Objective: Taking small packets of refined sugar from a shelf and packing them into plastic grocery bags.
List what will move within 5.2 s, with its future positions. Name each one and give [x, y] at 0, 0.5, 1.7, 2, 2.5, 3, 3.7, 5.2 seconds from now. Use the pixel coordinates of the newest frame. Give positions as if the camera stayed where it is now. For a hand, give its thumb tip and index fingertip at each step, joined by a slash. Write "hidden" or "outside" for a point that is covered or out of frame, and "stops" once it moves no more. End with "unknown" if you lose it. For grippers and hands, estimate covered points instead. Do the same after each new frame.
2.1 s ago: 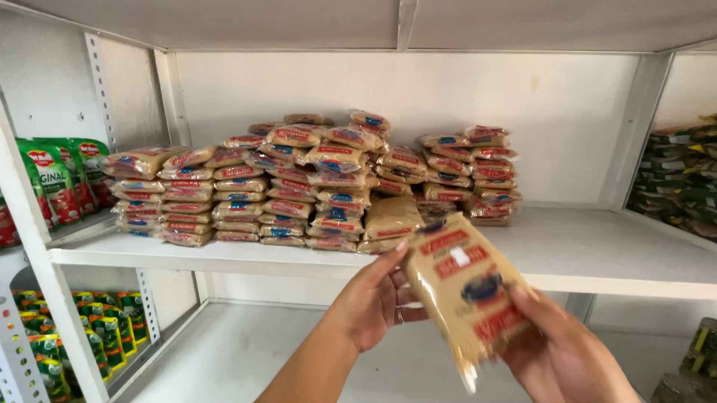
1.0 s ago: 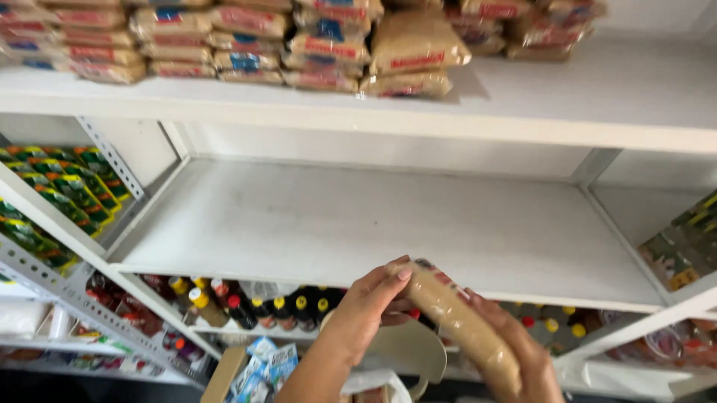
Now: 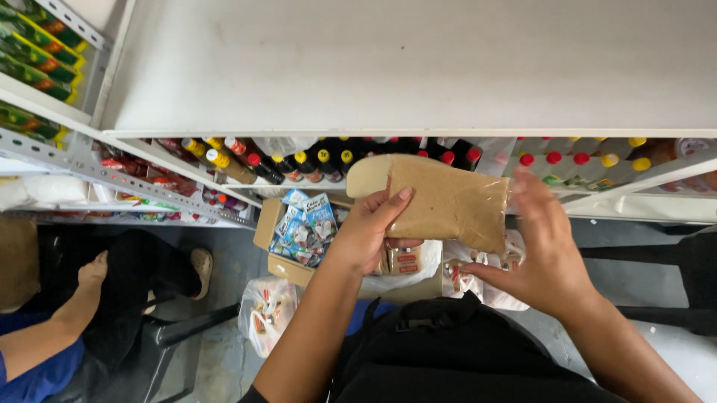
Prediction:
brown sugar packet: [446, 205] [427, 221] [423, 226] [434, 234] [442, 206] [442, 210] [446, 210] [444, 222]
white plastic grocery bag: [406, 266] [375, 221] [405, 211] [416, 208] [420, 190] [423, 191] [424, 189] [421, 195]
left hand: [405, 191]/[419, 197] [394, 227]/[395, 230] [417, 218]/[395, 205] [428, 227]/[423, 226] [437, 226]/[421, 208] [434, 239]/[416, 207] [446, 238]/[423, 212] [403, 212]/[406, 213]
right hand: [469, 266]/[513, 182] [448, 243]/[444, 232] [441, 255]/[443, 254] [453, 237]/[450, 234] [462, 211]/[465, 206] [469, 213]/[471, 209] [465, 217]/[468, 212] [474, 214]/[476, 205]

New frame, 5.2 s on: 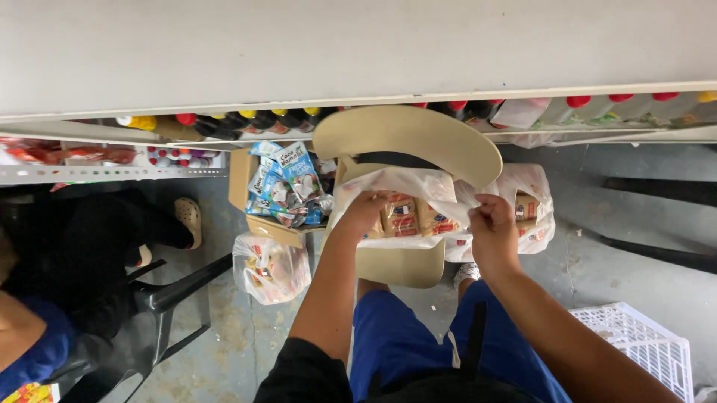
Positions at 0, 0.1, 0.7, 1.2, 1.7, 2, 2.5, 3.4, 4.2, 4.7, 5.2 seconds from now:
brown sugar packet: hidden hidden hidden hidden hidden hidden hidden [525, 327] [454, 331] [414, 288] [404, 241]
left hand: [386, 199]/[391, 198] [396, 216]/[397, 216] [427, 257]/[430, 232] unknown
right hand: [472, 213]/[476, 199] [469, 221]/[472, 205] [439, 253]/[434, 230] unknown

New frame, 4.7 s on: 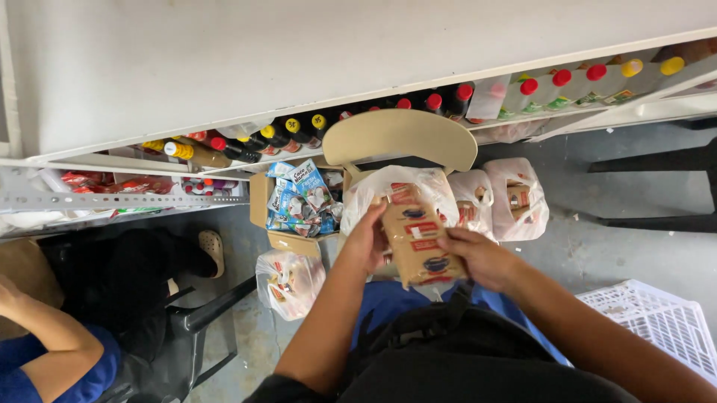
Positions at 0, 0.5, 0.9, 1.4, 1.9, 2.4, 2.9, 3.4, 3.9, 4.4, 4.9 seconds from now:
brown sugar packet: [419, 241] [407, 214] [418, 196] [407, 197] [410, 201] [408, 203] [389, 213] hidden hidden hidden hidden
left hand: [382, 202]/[400, 210] [385, 204]/[397, 211] [416, 222]/[417, 221] [416, 218]/[410, 216] [415, 213]/[400, 211] [394, 185]/[393, 195] [392, 232]/[397, 225] unknown
right hand: [439, 240]/[427, 236] [421, 215]/[410, 217] [431, 201]/[433, 187] [417, 207]/[421, 172] [416, 181]/[430, 171] [431, 176]/[433, 181] [403, 233]/[398, 228] [408, 141]/[404, 114] unknown

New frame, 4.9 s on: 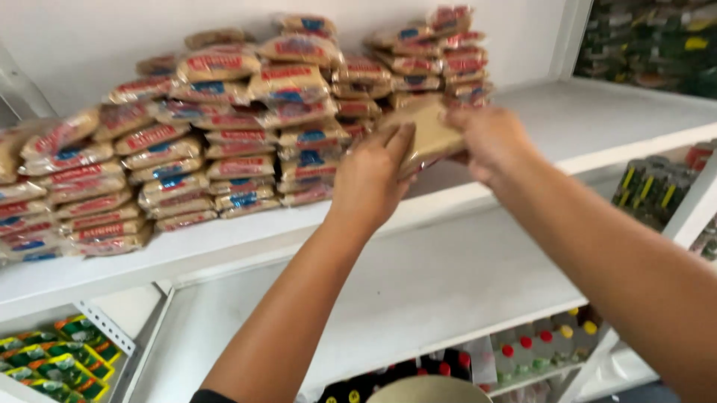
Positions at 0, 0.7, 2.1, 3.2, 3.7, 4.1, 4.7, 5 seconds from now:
brown sugar packet: [423, 134] [483, 233] outside outside outside outside outside outside
left hand: [411, 178]/[409, 127] [462, 231]/[452, 208] outside outside outside outside outside outside
right hand: [444, 112]/[444, 119] [544, 312]/[514, 230] outside outside outside outside outside/[504, 395] [483, 386]/[478, 380]

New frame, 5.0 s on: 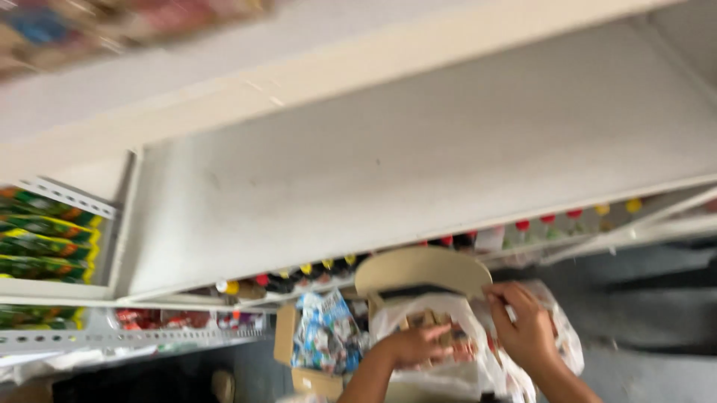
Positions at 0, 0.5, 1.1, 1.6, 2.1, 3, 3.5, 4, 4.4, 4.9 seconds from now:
small brown sugar packet: hidden hidden hidden hidden hidden [477, 347] [460, 328] [439, 335] [425, 344] [432, 330]
left hand: [446, 353]/[451, 331] [393, 316]/[424, 280] unknown
right hand: [495, 299]/[490, 291] [537, 232]/[532, 213] outside outside unknown

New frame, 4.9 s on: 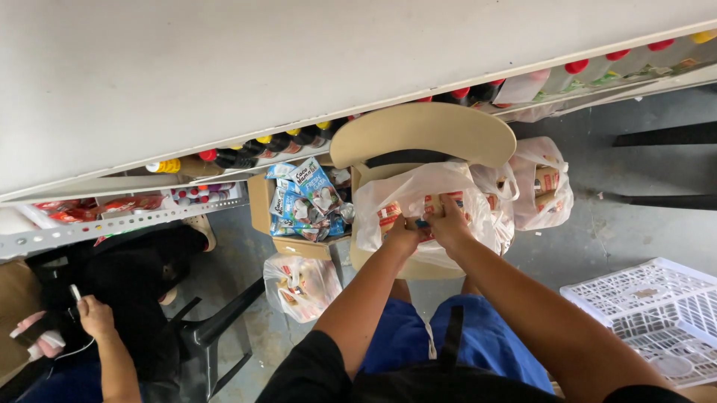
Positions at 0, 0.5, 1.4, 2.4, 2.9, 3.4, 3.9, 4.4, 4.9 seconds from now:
white plastic grocery bag: [423, 213] [422, 205] [436, 216] hidden hidden hidden hidden outside outside
left hand: [427, 230]/[417, 217] [408, 220]/[408, 219] [415, 224]/[405, 214] [353, 318]/[354, 205] unknown
right hand: [425, 216]/[433, 197] [435, 212]/[430, 196] [468, 185]/[481, 176] [492, 234]/[455, 160] unknown

